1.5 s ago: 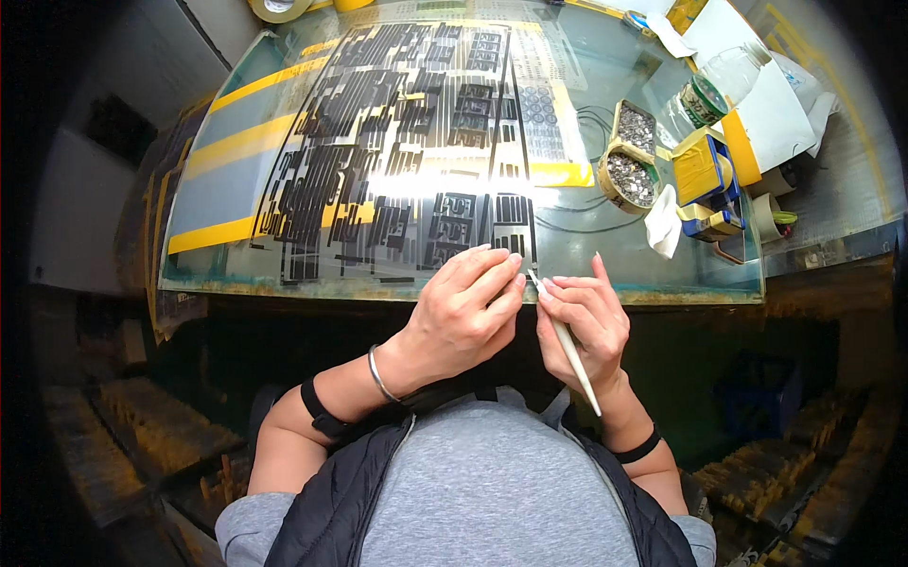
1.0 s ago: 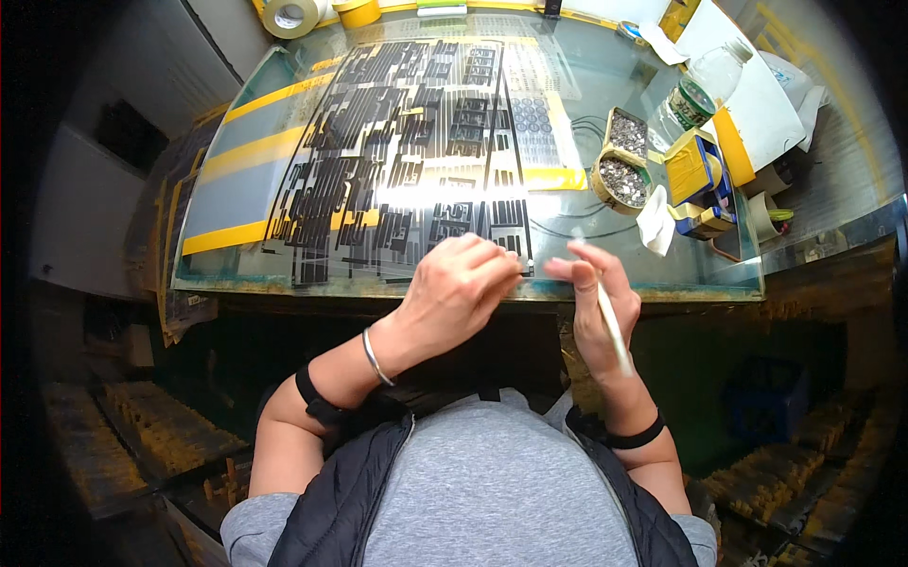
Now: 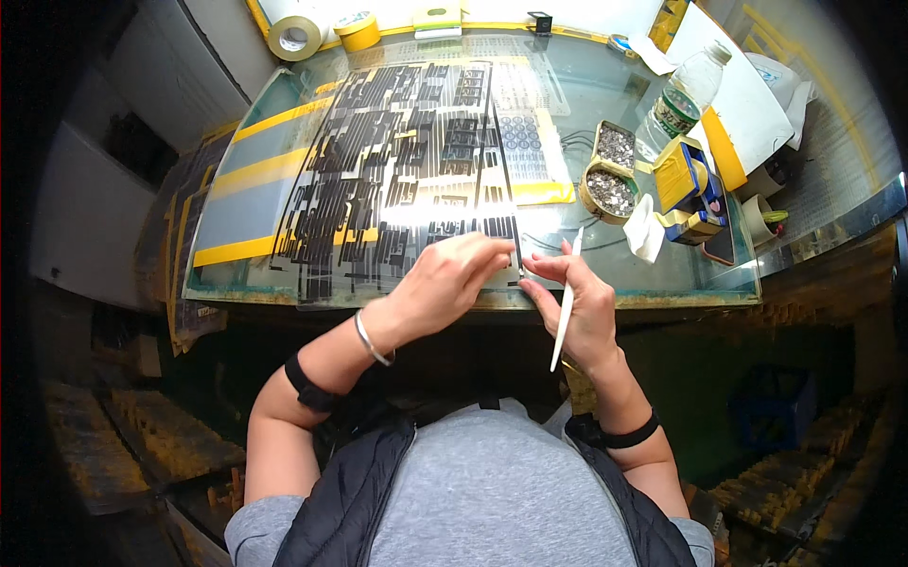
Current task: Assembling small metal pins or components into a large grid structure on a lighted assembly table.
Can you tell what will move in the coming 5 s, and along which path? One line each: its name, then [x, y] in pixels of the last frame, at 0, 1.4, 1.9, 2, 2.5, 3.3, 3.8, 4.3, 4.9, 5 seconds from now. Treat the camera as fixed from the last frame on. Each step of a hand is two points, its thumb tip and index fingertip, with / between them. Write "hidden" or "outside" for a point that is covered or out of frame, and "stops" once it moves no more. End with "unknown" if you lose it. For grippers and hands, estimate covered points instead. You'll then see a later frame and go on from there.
white craft knife: [566, 302] [657, 335] [723, 344] [713, 340] [686, 342] [607, 292] stops
left hand: [501, 268]/[505, 254] [522, 274]/[518, 267] [507, 271]/[502, 265] [517, 272]/[513, 265] [508, 268]/[504, 260] [592, 175]/[582, 171] [526, 171]/[524, 166] [496, 168]/[506, 161] [508, 157]/[505, 149] [508, 155]/[505, 148]
right hand: [526, 285]/[540, 267] [647, 291]/[660, 302] [730, 321]/[730, 332] [723, 317]/[723, 327] [693, 302]/[696, 307] [595, 261]/[603, 255] stops

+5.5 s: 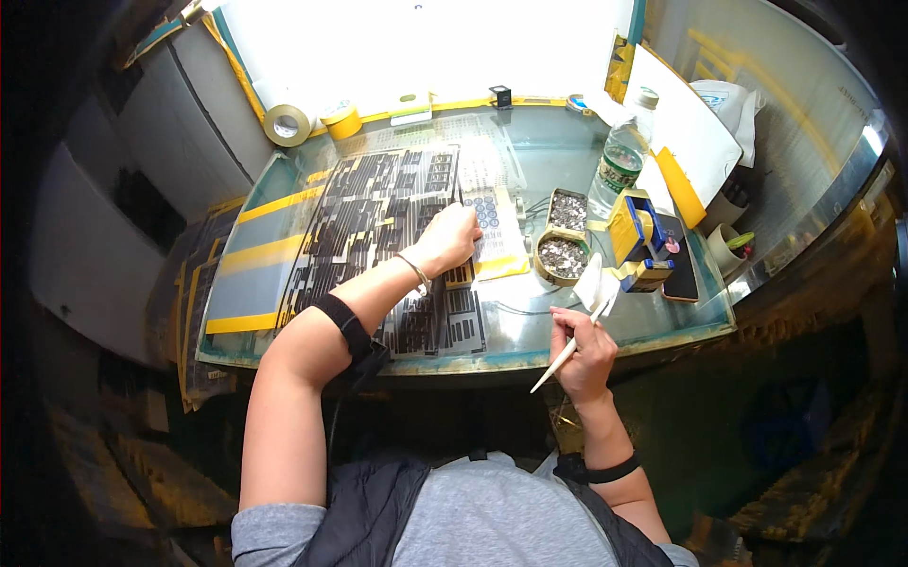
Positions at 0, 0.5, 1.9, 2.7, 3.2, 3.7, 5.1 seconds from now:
white craft knife: [570, 347] [569, 345] [549, 398] [551, 336] [554, 342] [554, 351] hidden
stack of film sheets with black bar patterns: [380, 238] [380, 238] [372, 288] [383, 197] [401, 190] [421, 192] [304, 249]
left hand: [477, 229]/[469, 232] [536, 224]/[527, 222] [309, 349]/[336, 352] [353, 211]/[350, 206] [323, 211]/[285, 208] [349, 212]/[317, 212] [203, 329]/[194, 311]
right hand: [560, 321]/[562, 318] [557, 323]/[561, 316] [518, 382]/[515, 382] [515, 338]/[520, 313] [522, 333]/[525, 316] [519, 341]/[525, 320] [482, 169]/[494, 167]

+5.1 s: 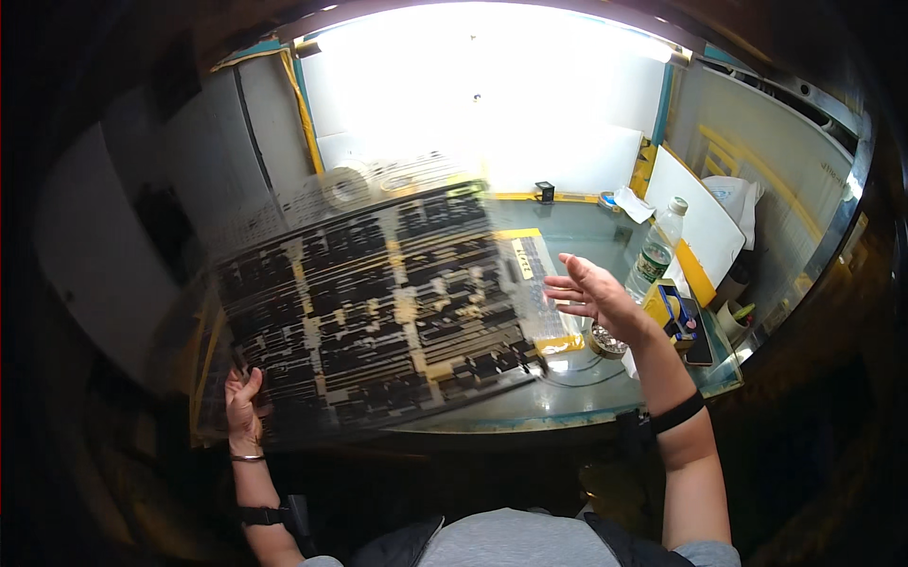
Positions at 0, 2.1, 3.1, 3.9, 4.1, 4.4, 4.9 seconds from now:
stack of film sheets with black bar patterns: [376, 312] [524, 442] [532, 428] [532, 432] [528, 431] [539, 418] [539, 412]
yellow-edged plastic sleeve labeled 22078: hidden [344, 329] [342, 350] [366, 321] [366, 321] [366, 321] [362, 313]
left hand: [257, 369]/[247, 349] [368, 388]/[353, 386] [349, 421]/[345, 415] [399, 427]/[423, 444] [407, 406]/[437, 438] [399, 403]/[387, 414] [375, 363]/[373, 357]
right hand: [565, 263]/[559, 259] [680, 441]/[670, 424] [661, 434]/[653, 419] [664, 433]/[661, 410] [659, 438]/[655, 418] [656, 434]/[651, 413] [654, 433]/[648, 412]

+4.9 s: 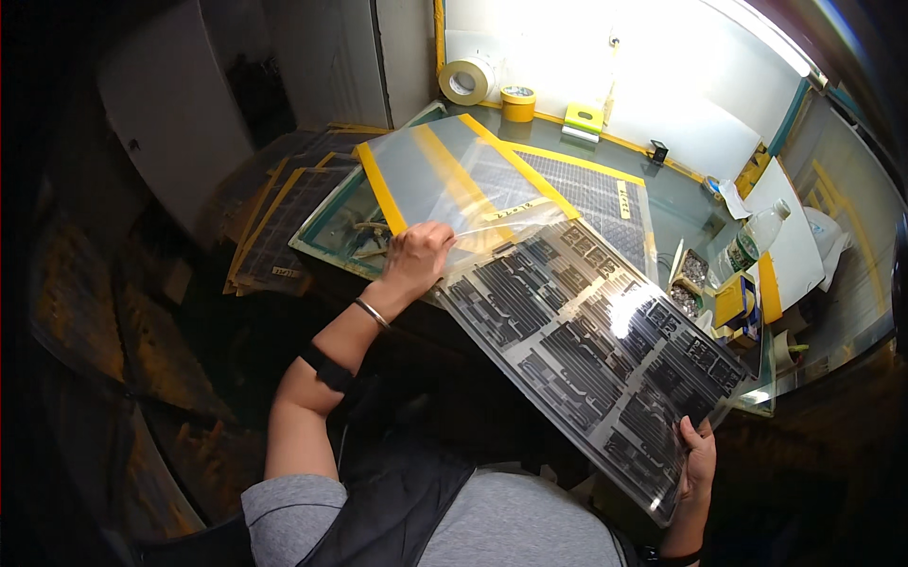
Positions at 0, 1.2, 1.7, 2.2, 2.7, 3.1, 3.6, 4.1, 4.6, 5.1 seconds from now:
stack of film sheets with black bar patterns: [596, 347] [584, 343] [476, 249] [453, 245] [368, 233] [273, 213] [296, 228] hidden hidden hidden
yellow-edged plastic sleeve labeled 22078: [457, 187] [430, 203] [474, 222] [456, 246] [365, 233] [272, 213] [295, 227] stops
yellow-edged plastic sleeve labeled 22079: [593, 206] [593, 206] [593, 206] [593, 206] [543, 210] [539, 208] [491, 190] [495, 217] [526, 250] [523, 253]
stack of film sheets with ring and oval patterns: [593, 208] [593, 208] [593, 208] [593, 208] [541, 209] [535, 207] [484, 184] [490, 211] [531, 244] [533, 246]
left hand: [451, 243]/[451, 236] [464, 259]/[466, 256] [445, 296]/[456, 289] [481, 400]/[483, 407] [302, 266]/[298, 261] [228, 246]/[230, 244] [262, 275]/[250, 276] [477, 325]/[485, 290] [501, 342]/[490, 343] [510, 326]/[495, 334]
right hand: [686, 418]/[687, 395] [677, 394]/[675, 372] [528, 321]/[508, 333] [530, 342]/[516, 333] [638, 304]/[626, 269] [644, 293]/[632, 283] [524, 315]/[516, 296] [561, 367]/[555, 353] [650, 301]/[645, 282] [633, 306]/[631, 294]

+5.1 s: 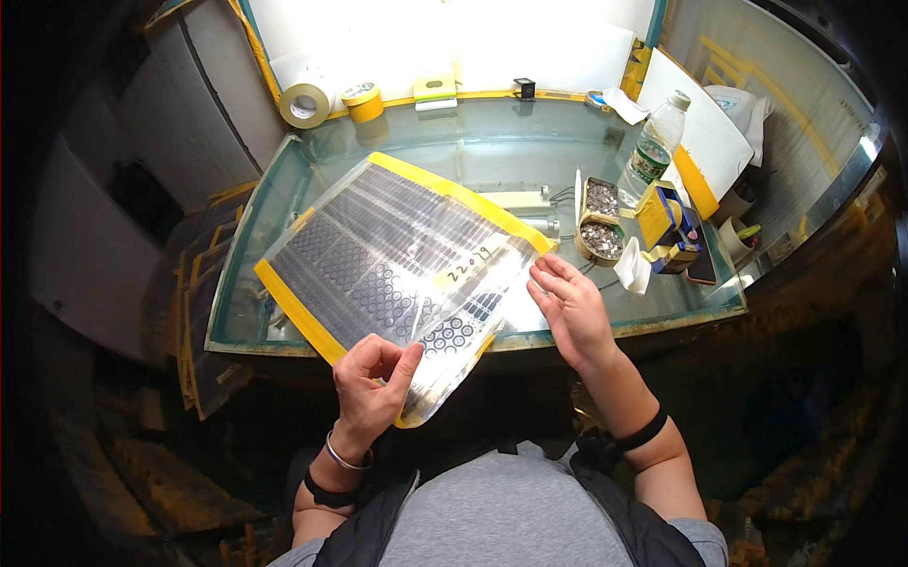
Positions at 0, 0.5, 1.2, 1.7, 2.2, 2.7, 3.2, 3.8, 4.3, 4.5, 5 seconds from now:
white craft knife: [577, 198] [577, 198] [577, 198] [577, 198] [577, 198] [577, 198] [577, 198] [577, 198] [586, 202] [589, 204] [595, 207]
yellow-edged plastic sleeve labeled 22079: [397, 272] [394, 273] [378, 278] [386, 279] [386, 254] [370, 255] [357, 209] stops
stack of film sheets with ring and oval patterns: [390, 272] [389, 273] [374, 279] [383, 280] [542, 250] [676, 217] [428, 331] [348, 247] [337, 286] [338, 284] [347, 274]
left hand: [416, 351]/[406, 364] [427, 352]/[414, 365] [428, 340]/[413, 353] [391, 331]/[376, 303] [234, 265]/[246, 285] [246, 257]/[226, 239] [303, 301]/[318, 238] [267, 290]/[272, 274] [322, 365]/[324, 394] [375, 409]/[358, 376] [391, 368]/[401, 348]
right hand: [543, 271]/[540, 255] [549, 255]/[547, 244] [487, 283]/[485, 262] [459, 308]/[455, 288] [661, 291]/[654, 261] [777, 326]/[778, 297] [544, 322]/[513, 285] [579, 189]/[577, 175] [584, 193]/[582, 187] [578, 190]/[575, 184] [584, 183]/[600, 181]

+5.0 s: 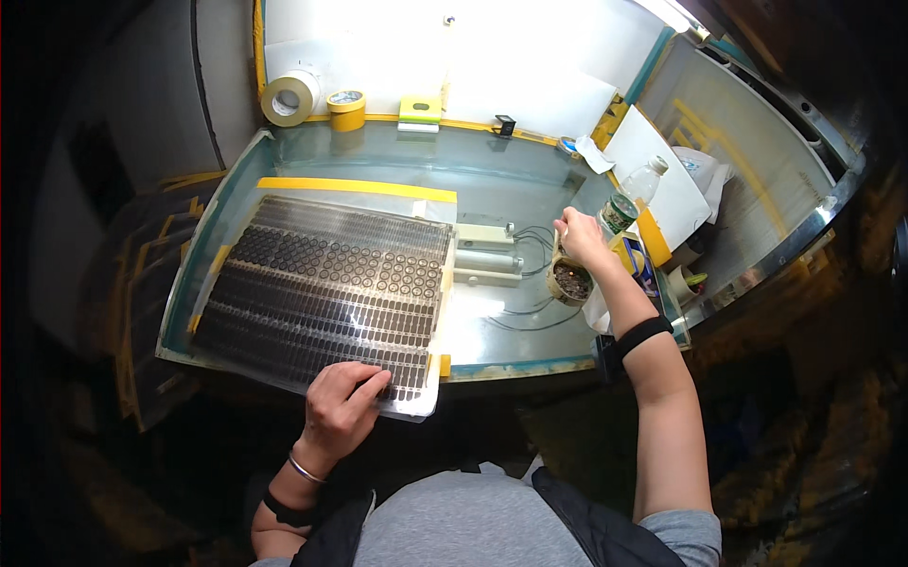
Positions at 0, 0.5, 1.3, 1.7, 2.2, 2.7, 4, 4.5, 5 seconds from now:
white craft knife: [556, 247] [534, 263] [571, 315] [552, 322] [554, 321] [553, 322] [467, 359] [585, 350] [545, 387]
stack of film sheets with ring and oval patterns: [329, 295] [325, 288] [367, 279] [376, 281] [373, 280] [372, 281] [388, 272] [387, 278] [381, 280]
double tin of small metal pins: [570, 266] [528, 249] [554, 272] stops
left hand: [368, 394]/[383, 375] [376, 383]/[386, 362] [434, 358]/[440, 350] [474, 363]/[454, 333] [444, 338]/[452, 314] [484, 351]/[457, 338] [291, 275]/[289, 253] [469, 375]/[469, 346] [464, 399]/[469, 361]
right hand: [549, 224]/[564, 224] [532, 259]/[528, 256] [556, 318]/[561, 314] [551, 329]/[533, 329] [552, 328]/[531, 333] [544, 330]/[527, 336] [448, 355]/[452, 343] [603, 345]/[568, 322] [512, 375]/[512, 365]

